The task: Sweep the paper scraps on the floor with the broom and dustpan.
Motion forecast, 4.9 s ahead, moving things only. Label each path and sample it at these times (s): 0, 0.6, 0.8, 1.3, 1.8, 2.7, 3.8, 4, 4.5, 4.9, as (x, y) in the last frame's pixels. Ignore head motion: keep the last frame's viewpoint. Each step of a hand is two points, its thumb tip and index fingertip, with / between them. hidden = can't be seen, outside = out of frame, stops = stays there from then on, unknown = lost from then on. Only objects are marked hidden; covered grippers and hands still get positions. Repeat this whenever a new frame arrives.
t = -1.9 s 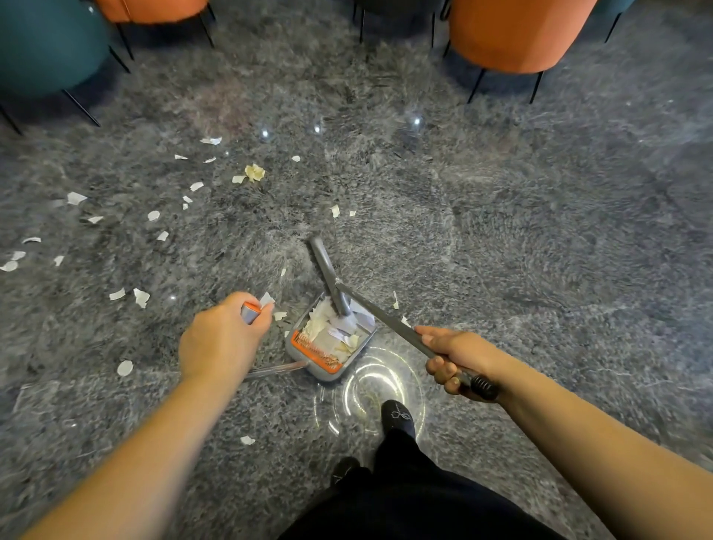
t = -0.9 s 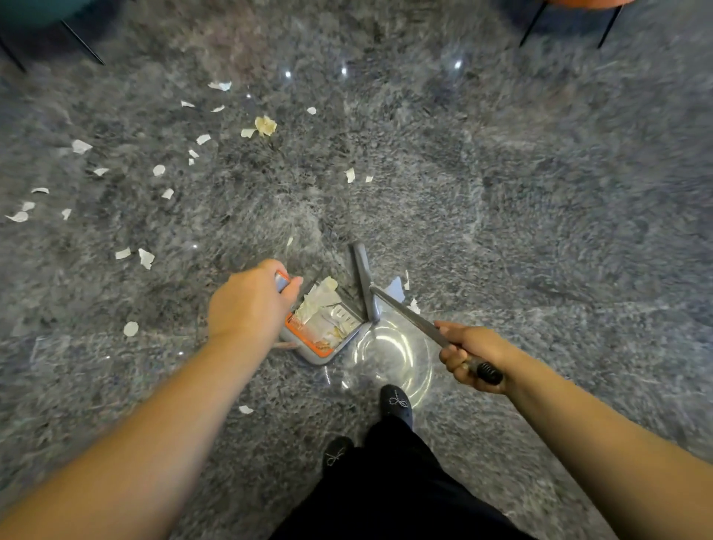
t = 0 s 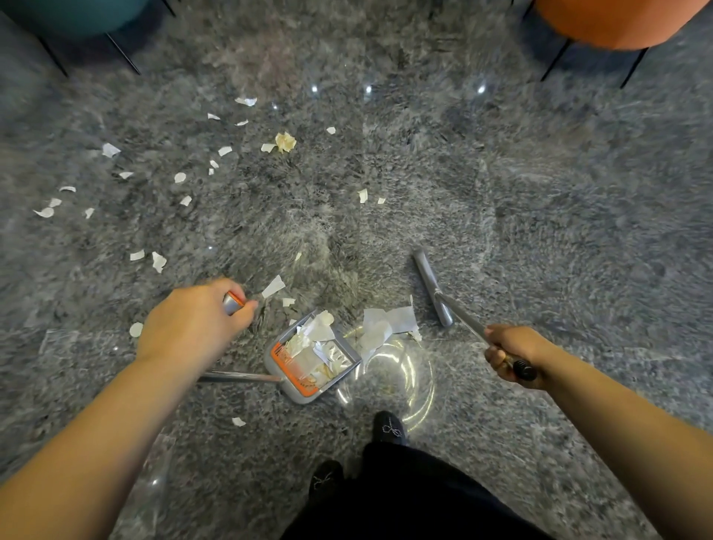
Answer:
gray broom with metal handle: (451, 306) (414, 325) (389, 341) (320, 400) (374, 371) outside outside outside outside outside
gray and orange long-handled dustpan: (311, 359) (296, 375) (288, 383) (259, 413) (314, 379) outside outside outside outside outside
pile of white paper scraps: (315, 350) (301, 367) (293, 375) (265, 410) (318, 373) outside outside outside outside outside
large translucent white paper scrap: (387, 325) (371, 330) (346, 348) hidden hidden hidden hidden hidden hidden hidden
left hand: (256, 299)/(241, 304) (264, 311)/(250, 316) (246, 322)/(233, 325) (234, 345)/(215, 355) (282, 329)/(266, 331) (699, 125)/(676, 122) outside outside outside outside
right hand: (490, 334)/(482, 327) (449, 352)/(439, 356) (428, 372)/(417, 377) (361, 430)/(350, 425) (419, 426)/(405, 416) outside outside outside outside outside

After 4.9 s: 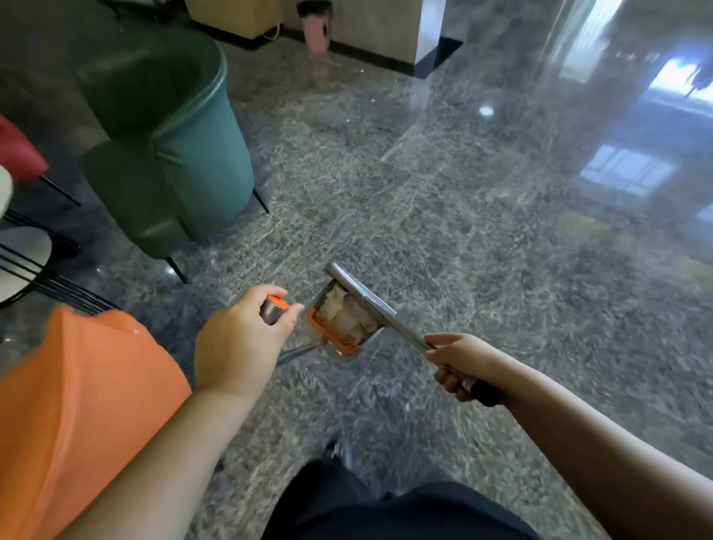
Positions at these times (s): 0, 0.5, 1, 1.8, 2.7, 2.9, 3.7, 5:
gray broom with metal handle: (384, 316) (372, 161) (383, 65) outside outside outside outside outside
gray and orange long-handled dustpan: (344, 318) (342, 131) (364, 44) outside outside outside outside outside
pile of white paper scraps: (346, 315) (345, 129) (366, 42) outside outside outside outside outside
left hand: (299, 308)/(282, 297) (318, 117)/(309, 111) (340, 32)/(331, 29) outside outside outside outside outside
right hand: (428, 355)/(418, 336) (399, 180)/(395, 175) (406, 80)/(401, 75) (381, 0)/outside outside outside outside outside

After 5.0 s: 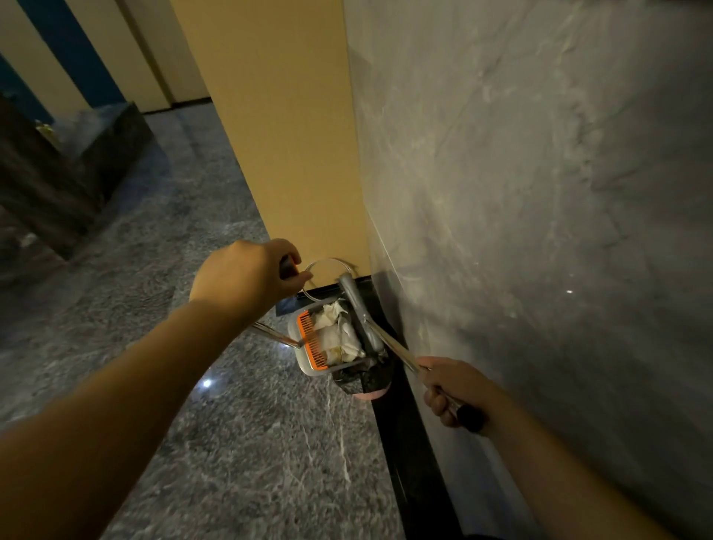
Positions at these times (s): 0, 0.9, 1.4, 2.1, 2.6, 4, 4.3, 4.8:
gray broom with metal handle: (377, 330) (414, 357) (413, 357) (415, 359) (415, 355) (413, 360) stops
gray and orange long-handled dustpan: (325, 336) (367, 347) (369, 340) (370, 341) (374, 338) (366, 333) (360, 335) (354, 336)
pile of white paper scraps: (336, 333) (364, 339) (364, 335) (361, 336) (361, 336) (357, 338) (354, 341) (354, 345)
left hand: (306, 269)/(293, 251) (364, 310)/(351, 299) (375, 329)/(362, 310) (383, 299)/(353, 295) (374, 305)/(362, 287) (365, 305)/(364, 291) (362, 301)/(359, 286) (361, 296)/(355, 280)
right hand: (421, 373)/(410, 368) (443, 405)/(441, 400) (443, 413)/(433, 394) (436, 409)/(434, 406) (434, 407)/(430, 399) (432, 409)/(424, 400) (432, 409)/(426, 393) (424, 412)/(418, 410)

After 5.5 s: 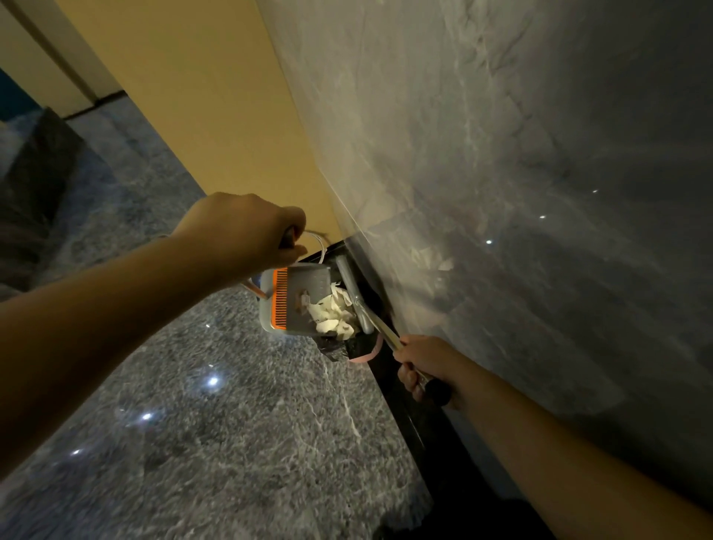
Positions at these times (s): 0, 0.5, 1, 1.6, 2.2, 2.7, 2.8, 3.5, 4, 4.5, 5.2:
gray broom with metal handle: (371, 315) (372, 316) (371, 318) (366, 313) (352, 315) (297, 335) (280, 350) outside outside outside hidden
gray and orange long-handled dustpan: (296, 299) (295, 296) (299, 305) (286, 308) (304, 315) (231, 354) (205, 372) outside outside hidden hidden
pile of white paper scraps: (333, 313) (340, 313) (347, 317) (347, 317) (347, 317) (347, 317) (347, 317) (347, 317) hidden hidden hidden
left hand: (301, 245)/(289, 228) (298, 239)/(284, 225) (294, 245)/(282, 229) (254, 206)/(237, 190) (272, 218)/(249, 209) (169, 269)/(143, 265) (138, 297)/(110, 290) outside outside unknown
right hand: (396, 355)/(391, 342) (395, 354)/(390, 342) (396, 353)/(390, 337) (386, 345)/(379, 335) (374, 348)/(367, 337) (335, 370)/(332, 344) (324, 389)/(322, 354) outside outside outside unknown

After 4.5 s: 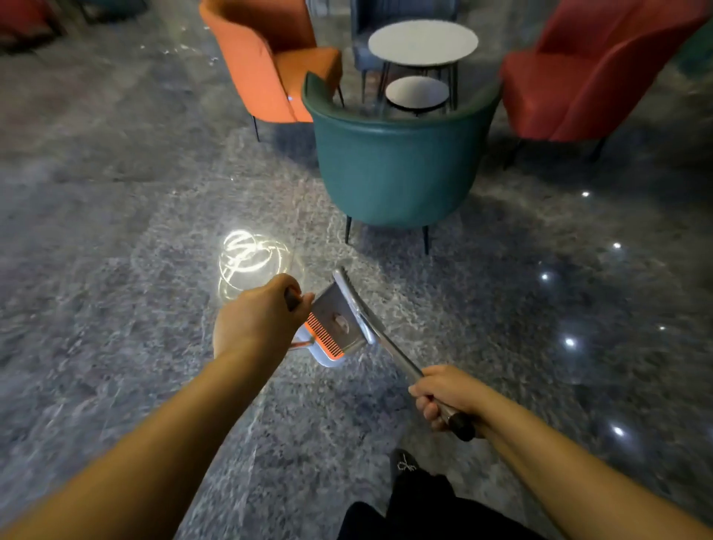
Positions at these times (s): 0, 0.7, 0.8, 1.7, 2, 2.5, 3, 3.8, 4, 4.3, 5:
gray broom with metal handle: (375, 331) (229, 223) (218, 213) (147, 125) (114, 105) (95, 74) (86, 54) (72, 28) (74, 13) (84, 8) outside
gray and orange long-handled dustpan: (334, 327) (209, 207) (196, 194) (114, 84) (86, 70) (68, 40) (57, 20) (52, 2) outside outside outside
left hand: (310, 291)/(289, 299) (150, 186)/(143, 198) (136, 173)/(131, 185) (57, 69)/(54, 80) (33, 53)/(31, 63) (24, 25)/(22, 33) (20, 8)/(19, 15) outside outside outside outside
right hand: (411, 393)/(412, 390) (270, 254)/(269, 248) (256, 243)/(256, 237) (187, 136)/(182, 137) (156, 119)/(161, 117) (129, 82)/(127, 82) (112, 55)/(115, 60) (97, 32)/(99, 37) (99, 20)/(99, 18) (105, 13)/(101, 15) outside

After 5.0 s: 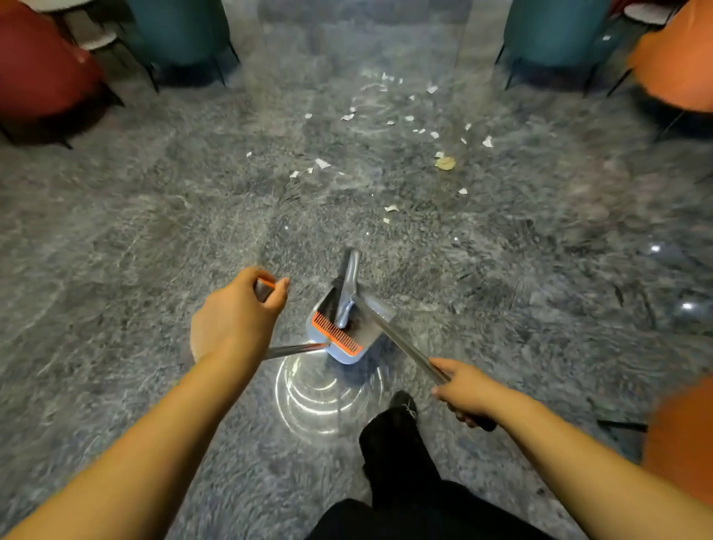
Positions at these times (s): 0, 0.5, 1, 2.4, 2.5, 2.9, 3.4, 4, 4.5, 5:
gray broom with metal handle: (375, 317) (395, 196) (396, 136) (404, 107) (398, 110) (367, 106) (388, 98) (474, 83) (484, 81) (462, 56)
gray and orange long-handled dustpan: (349, 324) (378, 168) (373, 110) (366, 80) (363, 80) (353, 84) (366, 79) (440, 50) (456, 50) (448, 42)
yellow paper scrap: (446, 164) (446, 164) (446, 164) (446, 164) (446, 164) (446, 164) (446, 164) (446, 164) (446, 164) (444, 45)
left hand: (286, 280)/(272, 287) (332, 138)/(321, 147) (344, 80)/(337, 87) (354, 63)/(346, 67) (352, 63)/(345, 67) (354, 64)/(345, 67) (361, 57)/(353, 62) (433, 37)/(426, 40) (454, 30)/(447, 32) (443, 24)/(437, 26)
right hand: (437, 389)/(422, 359) (443, 232)/(436, 228) (428, 160)/(423, 160) (420, 112)/(419, 123) (414, 115)/(413, 126) (390, 112)/(385, 112) (408, 104)/(409, 113) (489, 90)/(488, 99) (497, 86)/(495, 96) (479, 59)/(477, 70)

